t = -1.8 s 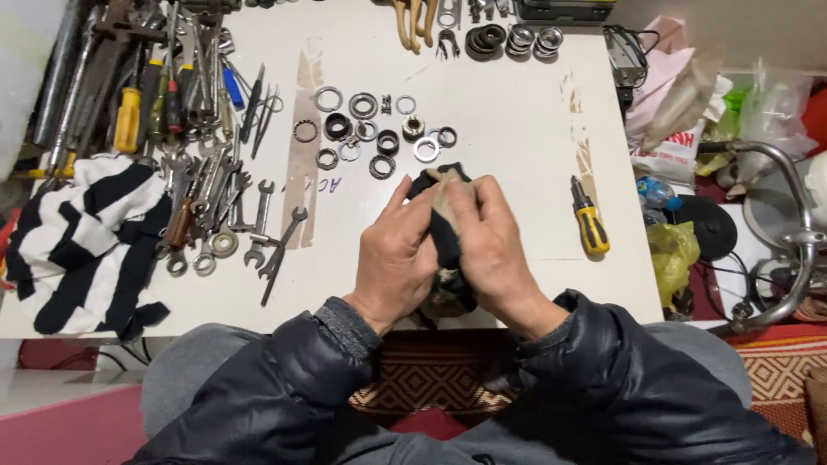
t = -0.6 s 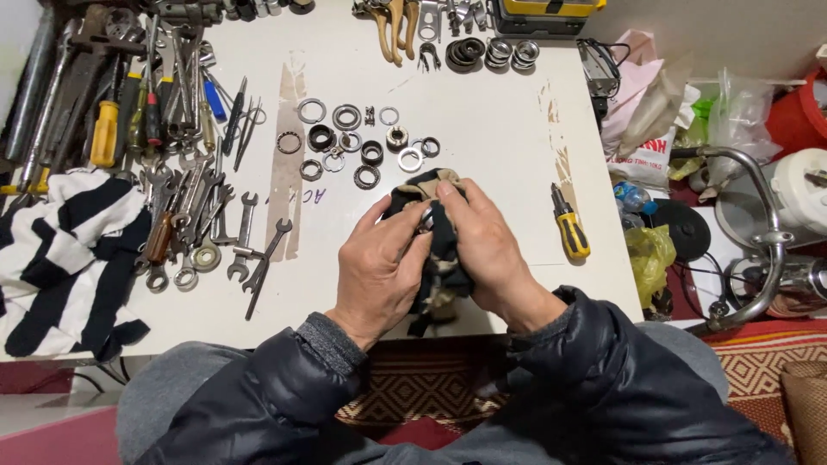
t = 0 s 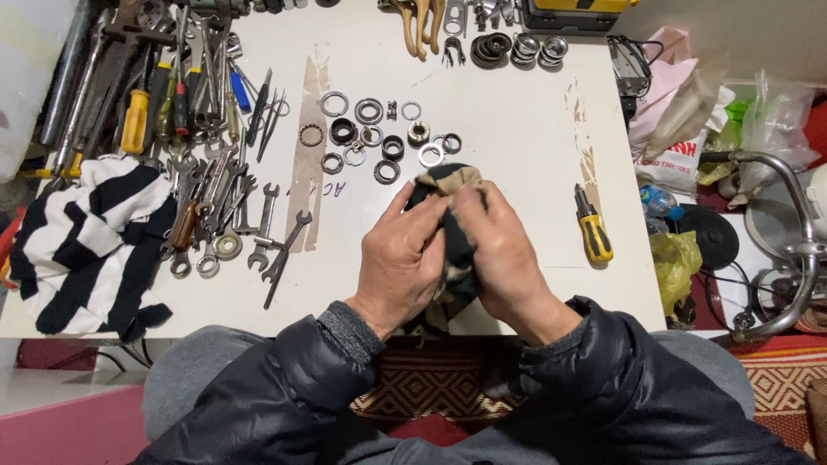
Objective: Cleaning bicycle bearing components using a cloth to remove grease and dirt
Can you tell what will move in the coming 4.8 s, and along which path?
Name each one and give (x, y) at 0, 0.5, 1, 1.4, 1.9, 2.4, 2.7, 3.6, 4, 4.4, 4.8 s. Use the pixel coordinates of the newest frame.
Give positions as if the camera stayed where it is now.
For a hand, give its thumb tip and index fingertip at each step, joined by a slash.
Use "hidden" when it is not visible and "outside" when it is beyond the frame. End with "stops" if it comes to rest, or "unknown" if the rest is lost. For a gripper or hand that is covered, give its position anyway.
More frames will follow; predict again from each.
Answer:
black and beige cloth: (455, 243) (470, 244) (476, 253) (476, 262) (480, 262) (483, 197) (475, 192) (452, 196) (449, 207) (458, 210) (468, 216)
shiny steel bearing cup: (450, 215) (452, 214) (451, 228) (447, 218) (442, 206) (437, 194) (446, 202) (438, 200) (437, 205) (437, 210) (436, 215)
left hand: (451, 222)/(460, 198) (460, 227)/(460, 200) (456, 243)/(467, 222) (450, 261)/(465, 252) (461, 260)/(460, 263) (433, 200)/(439, 164) (443, 207)/(451, 179) (428, 194)/(433, 190) (436, 205)/(450, 211) (431, 202)/(447, 197) (435, 216)/(433, 204)
right hand: (469, 182)/(448, 201) (472, 178)/(460, 184) (458, 202)/(466, 207) (455, 228)/(467, 229) (468, 228)/(483, 228) (496, 199)/(482, 153) (477, 210)/(470, 170) (455, 219)/(456, 165) (447, 229)/(458, 164) (450, 218)/(462, 180) (473, 200)/(476, 173)

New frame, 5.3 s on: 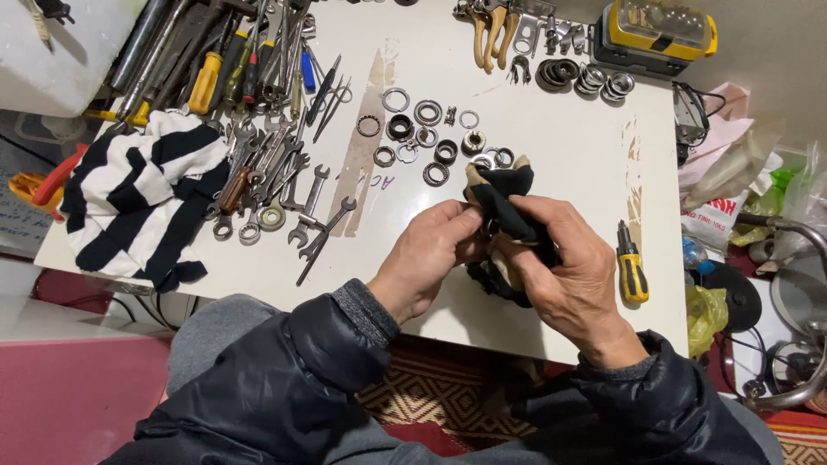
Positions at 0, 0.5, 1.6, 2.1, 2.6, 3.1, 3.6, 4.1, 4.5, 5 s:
black and beige cloth: (508, 222) (512, 226) (512, 252) (505, 246) (489, 227) (507, 245) (516, 251) (515, 236) (525, 243) (506, 240)
left hand: (477, 212)/(486, 223) (501, 221)/(505, 216) (510, 251)/(501, 232) (508, 244)/(497, 237) (488, 228)/(486, 230) (506, 241)/(505, 246) (510, 245)/(502, 234) (510, 246)/(499, 254) (506, 238)/(504, 237) (497, 246)/(501, 243)
right hand: (503, 236)/(511, 198) (499, 244)/(508, 204) (508, 244)/(520, 227) (513, 254)/(516, 236) (491, 247)/(487, 210) (511, 231)/(511, 235) (517, 233)/(519, 217) (532, 244)/(523, 212) (543, 228)/(545, 192) (518, 241)/(514, 216)

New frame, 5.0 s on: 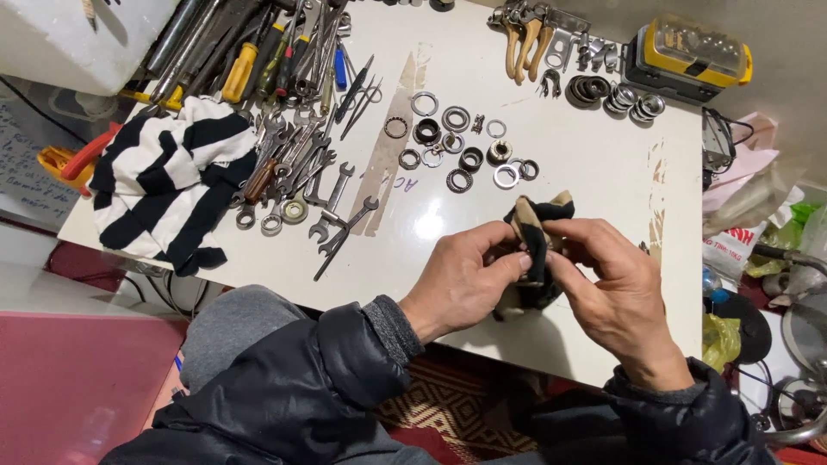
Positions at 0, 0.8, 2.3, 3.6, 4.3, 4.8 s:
black and beige cloth: (535, 251) (540, 257) (539, 265) (547, 250) (553, 259) (546, 270)
left hand: (526, 255)/(529, 253) (538, 262)/(534, 254) (545, 259)/(524, 256) (549, 273)/(526, 235) (547, 262)/(519, 217) (545, 274)/(518, 248)
right hand: (547, 252)/(545, 227) (551, 247)/(548, 237) (540, 254)/(548, 243) (550, 250)/(546, 236) (571, 236)/(564, 224) (566, 241)/(557, 232)

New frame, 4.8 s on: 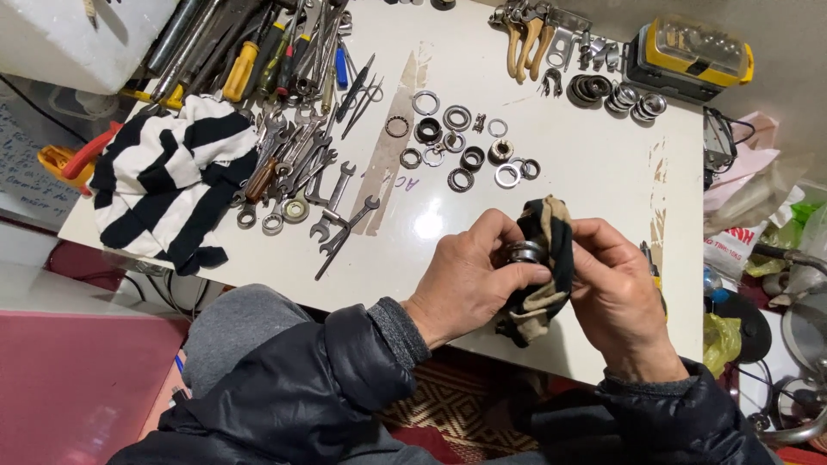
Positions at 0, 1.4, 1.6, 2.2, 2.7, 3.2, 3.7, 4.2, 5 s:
black and beige cloth: (545, 269) (523, 265) (530, 269) (529, 269) (525, 269) (522, 279) stops
shiny steel bearing cup: (523, 254) hidden (512, 248) (511, 245) hidden hidden hidden hidden (507, 237)
left hand: (545, 273)/(518, 247) (501, 258)/(503, 250) (513, 258)/(511, 239) (521, 257)/(515, 237) (503, 260)/(516, 233) (512, 261)/(529, 233) (511, 260)/(528, 231) (509, 263)/(525, 239) (518, 242)/(519, 233)
right hand: (566, 240)/(557, 231) (533, 253)/(530, 247) (535, 251)/(528, 246) (533, 241)/(526, 240) (525, 262)/(534, 240) (531, 254)/(528, 254) (528, 246)/(534, 258) (533, 263)/(540, 264) (534, 242)/(532, 224)

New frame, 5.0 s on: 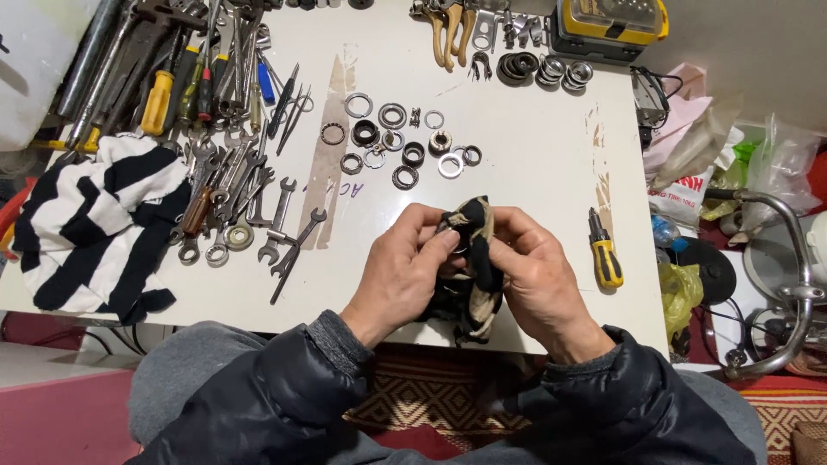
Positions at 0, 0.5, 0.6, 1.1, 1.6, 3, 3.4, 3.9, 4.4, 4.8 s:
shiny steel bearing cup: (447, 230) (437, 227) (440, 228) (449, 243) hidden hidden hidden (455, 247) (463, 239) (465, 245)
left hand: (457, 232)/(459, 223) (454, 233)/(461, 224) (450, 233)/(459, 223) (446, 249)/(454, 237) (454, 251)/(455, 242) (455, 254)/(452, 241) (454, 252)/(449, 243) (460, 257)/(455, 249) (464, 250)/(460, 228) (467, 251)/(471, 231)
right hand: (472, 231)/(469, 212) (474, 226)/(471, 219) (470, 230)/(467, 222) (471, 243)/(467, 241) (475, 234)/(464, 226) (476, 244)/(476, 234) (468, 239)/(469, 229) (461, 240)/(479, 227) (479, 223)/(488, 220) (472, 223)/(477, 235)

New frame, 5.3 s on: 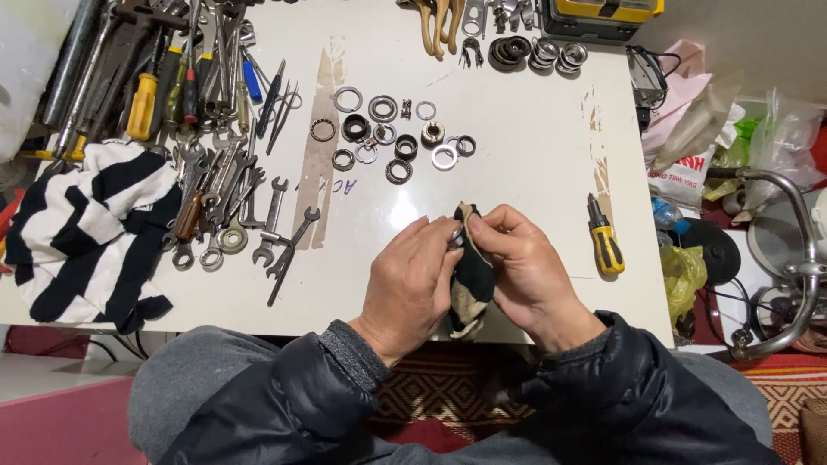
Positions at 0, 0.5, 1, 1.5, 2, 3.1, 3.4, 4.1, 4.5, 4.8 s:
black and beige cloth: (470, 271) (468, 268) (463, 271) (465, 272) (462, 271) (462, 271) (471, 267) (465, 271) (476, 266) (461, 248)
shiny steel bearing cup: (456, 239) hidden hidden hidden hidden hidden (458, 233) (459, 232) (460, 231) (439, 212)
left hand: (461, 245)/(460, 225) (457, 243)/(462, 215) (453, 247)/(458, 230) (455, 245)/(457, 227) (454, 246)/(453, 231) (455, 246)/(459, 228) (461, 246)/(459, 215) (456, 248)/(461, 234) (467, 244)/(468, 215) (441, 216)/(451, 204)
right hand: (466, 215)/(475, 229) (462, 223)/(476, 222) (457, 229)/(471, 228) (458, 234)/(473, 229) (454, 235)/(469, 230) (461, 233)/(474, 230) (469, 211)/(477, 216) (460, 229)/(472, 229) (477, 211)/(486, 199) (469, 235)/(476, 201)

